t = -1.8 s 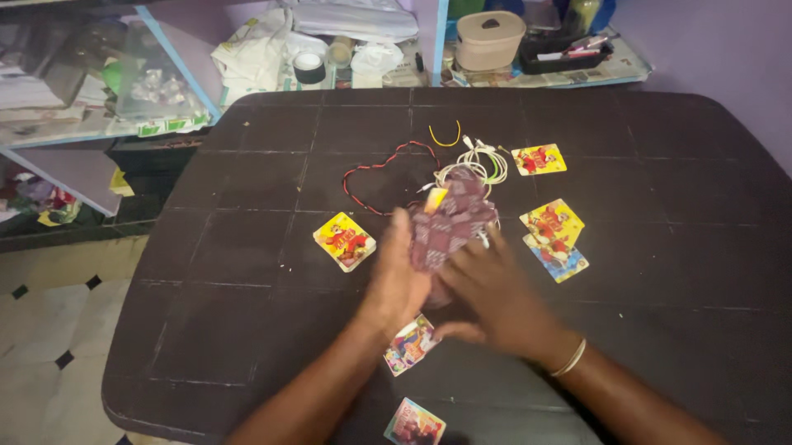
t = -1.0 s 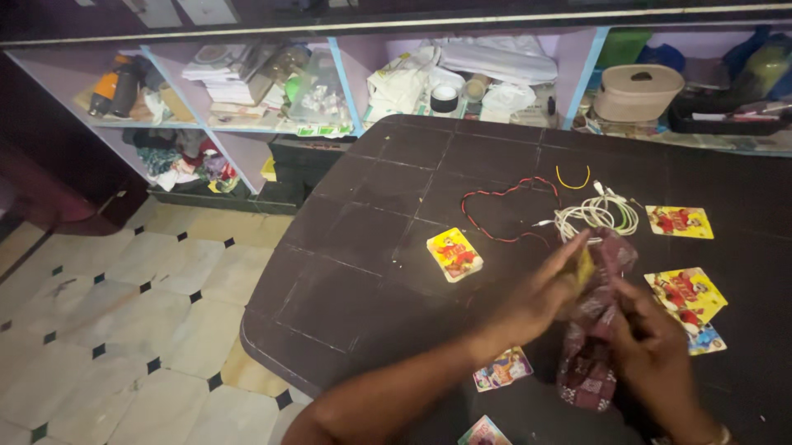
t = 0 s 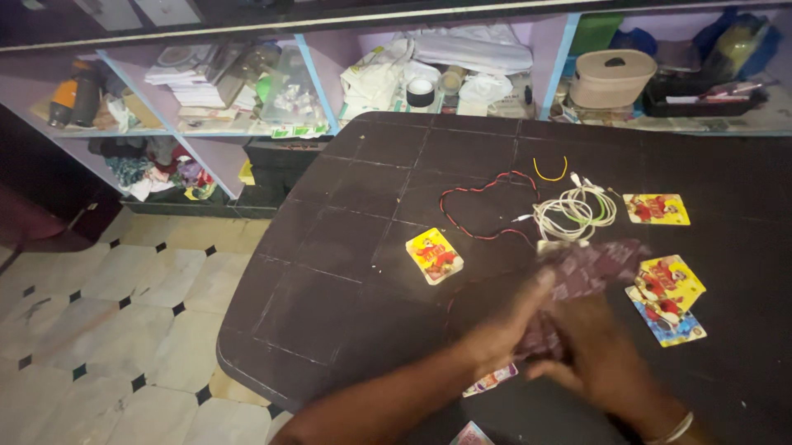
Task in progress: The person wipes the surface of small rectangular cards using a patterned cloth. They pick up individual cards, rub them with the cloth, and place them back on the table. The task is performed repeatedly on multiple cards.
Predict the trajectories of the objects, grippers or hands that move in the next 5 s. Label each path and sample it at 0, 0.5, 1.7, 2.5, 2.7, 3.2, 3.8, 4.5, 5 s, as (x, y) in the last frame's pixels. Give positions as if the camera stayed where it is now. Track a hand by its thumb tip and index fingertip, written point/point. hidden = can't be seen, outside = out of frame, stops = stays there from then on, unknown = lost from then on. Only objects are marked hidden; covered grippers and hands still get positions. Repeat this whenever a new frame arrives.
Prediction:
maroon patterned cloth: (575, 282) (588, 279) (550, 283) (558, 305) (574, 295) (572, 292) (587, 305) (590, 269) (601, 262)
yellow picture card: hidden hidden hidden (540, 305) (547, 307) (544, 278) (550, 267) (560, 260) (560, 269)
left hand: (537, 272)/(566, 275) (557, 276)/(575, 251) (513, 252)/(571, 265) (529, 260)/(566, 271) (556, 293)/(563, 270) (556, 295)/(570, 263) (550, 289)/(554, 252) (560, 272)/(575, 252) (556, 278)/(566, 254)
right hand: (529, 375)/(546, 306) (536, 368)/(555, 301) (529, 362)/(540, 296) (591, 307)/(589, 285) (585, 299)/(590, 276) (576, 306)/(575, 257) outside (541, 326)/(539, 274) (535, 316)/(533, 301)

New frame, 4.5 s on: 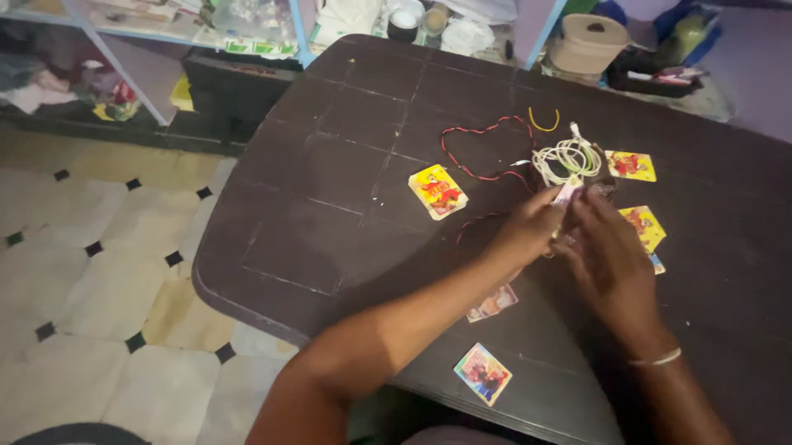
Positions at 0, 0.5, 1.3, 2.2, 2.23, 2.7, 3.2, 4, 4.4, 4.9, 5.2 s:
maroon patterned cloth: (592, 210) (600, 206) (614, 199) (566, 229) (560, 230) (565, 225) (555, 217) (575, 213) (570, 224) (582, 228) (565, 231)
yellow picture card: (563, 201) (562, 209) (560, 210) (559, 214) (561, 215) (560, 199) (557, 216) (551, 242) (548, 255) (560, 227) (567, 209)
left hand: (563, 212)/(576, 195) (560, 216)/(568, 196) (552, 211)/(562, 193) (561, 209)/(555, 187) (564, 208)/(562, 188) (546, 186)/(583, 186) (546, 187)/(583, 205) (553, 188)/(592, 213) (557, 189)/(604, 205) (560, 193)/(596, 213) (565, 181)/(597, 177)
right hand: (563, 253)/(578, 201) (550, 246)/(546, 233) (675, 183)/(674, 182) (598, 220)/(593, 210) (594, 222)/(590, 211) (548, 264)/(559, 232) (549, 259)/(566, 230) (577, 228)/(594, 211) (560, 245)/(582, 222) (567, 244)/(583, 218) (551, 260)/(565, 234)

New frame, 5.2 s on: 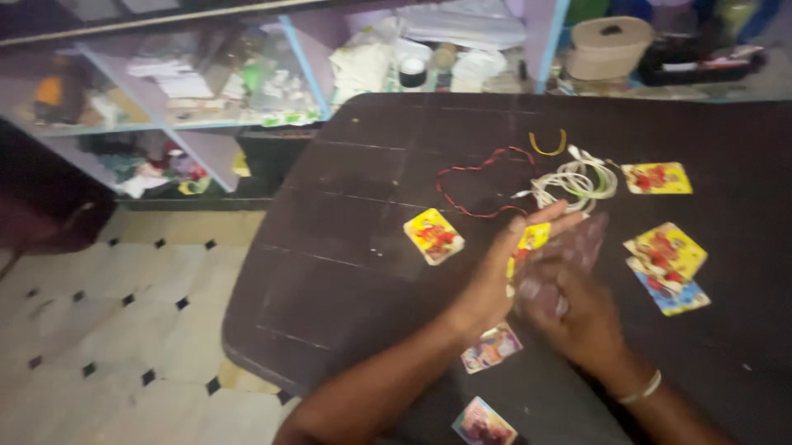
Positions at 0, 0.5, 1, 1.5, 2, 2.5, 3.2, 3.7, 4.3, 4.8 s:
maroon patterned cloth: (563, 260) (579, 246) (569, 277) (546, 307) (526, 243) (507, 250) (538, 238) (524, 234) (554, 283) (515, 264)
yellow picture card: (528, 247) (528, 292) hidden hidden hidden (490, 215) hidden hidden (528, 253) (499, 229)
left hand: (515, 221)/(561, 208) (541, 248)/(573, 227) (548, 247)/(577, 272) (548, 244)/(594, 238) (494, 208)/(540, 220) (468, 184)/(533, 179) (504, 224)/(543, 233) (482, 205)/(548, 218) (529, 222)/(540, 217) (473, 198)/(526, 189)
right hand: (525, 301)/(534, 272) (556, 282)/(568, 253) (553, 273)/(563, 252) (539, 286)/(541, 267) (505, 324)/(510, 281) (475, 352)/(491, 270) (498, 338)/(522, 240) (491, 357)/(507, 258) (568, 257)/(551, 242) (496, 325)/(499, 265)

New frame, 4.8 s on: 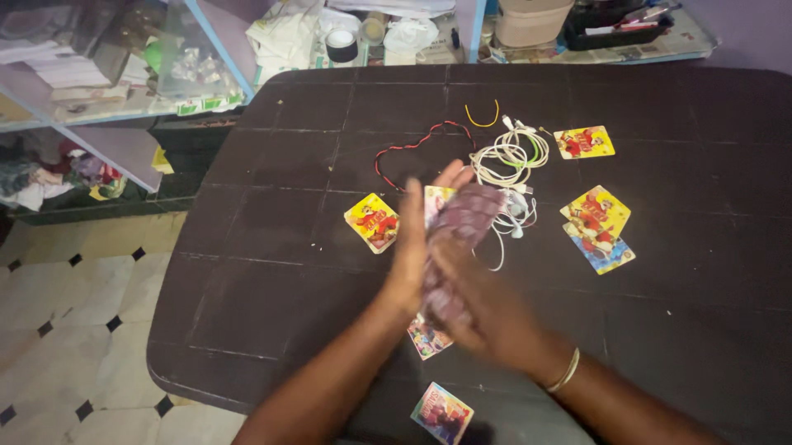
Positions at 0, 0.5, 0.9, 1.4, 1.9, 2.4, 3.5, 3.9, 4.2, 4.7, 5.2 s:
maroon patterned cloth: (458, 241) (485, 209) (496, 246) (505, 233) stops
yellow picture card: (437, 208) (446, 224) (434, 223) (440, 205) (447, 186) (372, 206) (360, 217) (361, 218) (360, 215) (382, 217) (382, 217)
yellow picture card: (595, 215) (595, 215) (595, 215) (595, 215) (595, 215) (595, 215) (595, 215) (595, 215) (595, 215) (595, 215) (609, 196)
left hand: (407, 178)/(461, 163) (413, 179)/(471, 165) (410, 169)/(451, 161) (490, 227)/(503, 194) (385, 159)/(399, 138) (342, 234)/(341, 187) (342, 236)/(339, 199) (344, 235)/(340, 202) (341, 233)/(340, 189) (403, 155)/(406, 138) (523, 220)/(535, 191)
right hand: (443, 306)/(440, 246) (476, 268)/(474, 219) (473, 262)/(497, 204) (475, 266)/(474, 241) (459, 180)/(454, 168) (383, 187)/(384, 175) (384, 241)/(368, 185) (383, 241)/(369, 192) (379, 235)/(365, 181) (609, 209)/(651, 157) (635, 187)/(664, 158)

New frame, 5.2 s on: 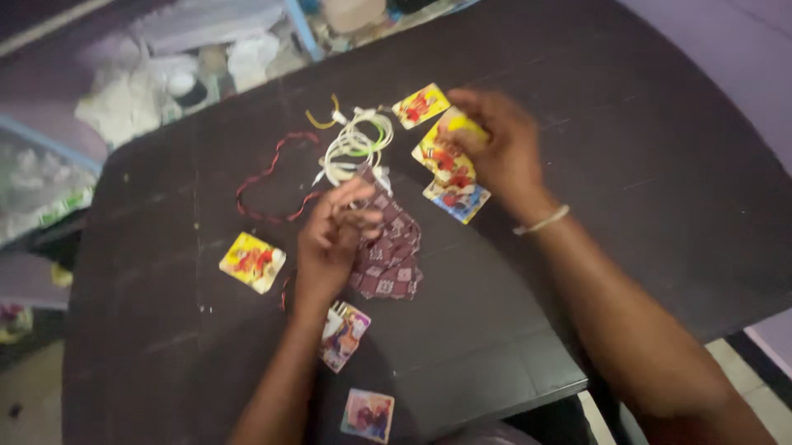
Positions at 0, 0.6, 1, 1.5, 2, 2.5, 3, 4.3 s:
maroon patterned cloth: (386, 241) (386, 241) (406, 214) (376, 235) (381, 244) (372, 249) (392, 205) (375, 243)
yellow picture card: (448, 146) (329, 189) (379, 202) (377, 188) (392, 181) (379, 192) (377, 206) (370, 188)
left hand: (359, 211)/(359, 178) (313, 206)/(321, 179) (370, 233)/(360, 190) (355, 213)/(363, 199) (355, 205)/(381, 205) (333, 224)/(376, 205) (331, 217)/(363, 183) (320, 208)/(370, 192)
right hand: (449, 133)/(456, 98) (366, 233)/(361, 189) (390, 205)/(379, 191) (366, 259)/(351, 229) (377, 250)/(358, 231) (367, 254)/(359, 232) (376, 217)/(374, 198) (367, 252)/(358, 231)

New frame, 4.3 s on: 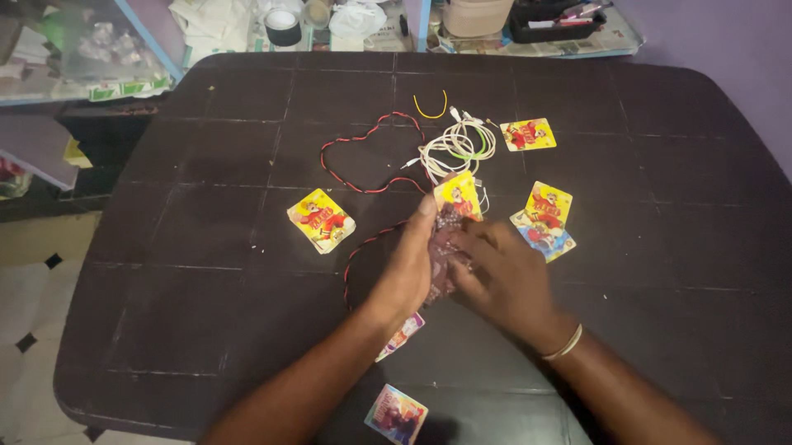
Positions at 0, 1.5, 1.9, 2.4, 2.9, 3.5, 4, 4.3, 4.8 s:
maroon patterned cloth: (447, 253) (434, 268) (433, 269) (431, 273) (441, 290) (465, 235) (474, 224) (442, 250) (514, 201)
yellow picture card: (457, 200) (447, 221) (441, 219) (445, 223) (414, 206) (436, 211) (439, 198) (436, 212) (431, 235)
left hand: (429, 201)/(474, 205) (412, 200)/(458, 183) (408, 196)/(452, 176) (408, 195)/(453, 177) (406, 200)/(402, 146) (448, 212)/(454, 177) (438, 205)/(406, 169) (422, 191)/(426, 165) (393, 181)/(434, 166)
right hand: (457, 261)/(459, 238) (450, 280)/(440, 257) (449, 279)/(435, 256) (443, 285)/(430, 263) (458, 291)/(439, 266) (472, 237)/(470, 223) (472, 244)/(495, 214) (468, 258)/(471, 230) (530, 213)/(538, 190)

